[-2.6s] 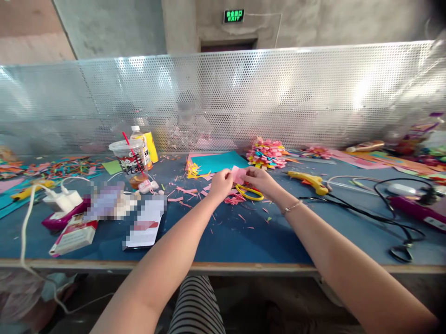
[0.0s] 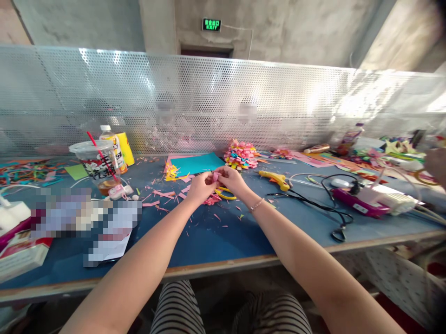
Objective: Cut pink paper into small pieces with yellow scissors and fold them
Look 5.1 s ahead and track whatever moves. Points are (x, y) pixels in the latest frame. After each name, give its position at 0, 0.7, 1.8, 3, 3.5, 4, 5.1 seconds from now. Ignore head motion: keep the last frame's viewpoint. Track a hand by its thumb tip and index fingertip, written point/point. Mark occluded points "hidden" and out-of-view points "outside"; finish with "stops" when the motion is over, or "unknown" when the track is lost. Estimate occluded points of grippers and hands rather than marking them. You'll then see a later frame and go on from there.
left hand: (219, 182)/(217, 178) (205, 176)/(207, 172) (212, 170)/(211, 168) (213, 171)/(212, 170) (217, 174)/(215, 172) (216, 174)/(215, 172) (210, 168)/(208, 170)

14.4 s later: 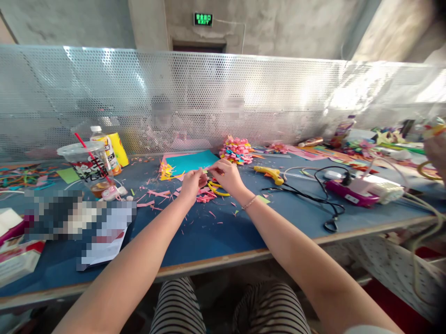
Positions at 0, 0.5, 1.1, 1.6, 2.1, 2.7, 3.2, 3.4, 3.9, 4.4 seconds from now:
left hand: (204, 167)/(203, 172) (205, 168)/(204, 171) (206, 170)/(204, 170) (207, 170)/(205, 170) (208, 170)/(207, 171) (209, 171)/(207, 171) (208, 173)/(207, 172) (208, 173)/(208, 172) (208, 175)/(208, 173) (213, 174)/(211, 171)

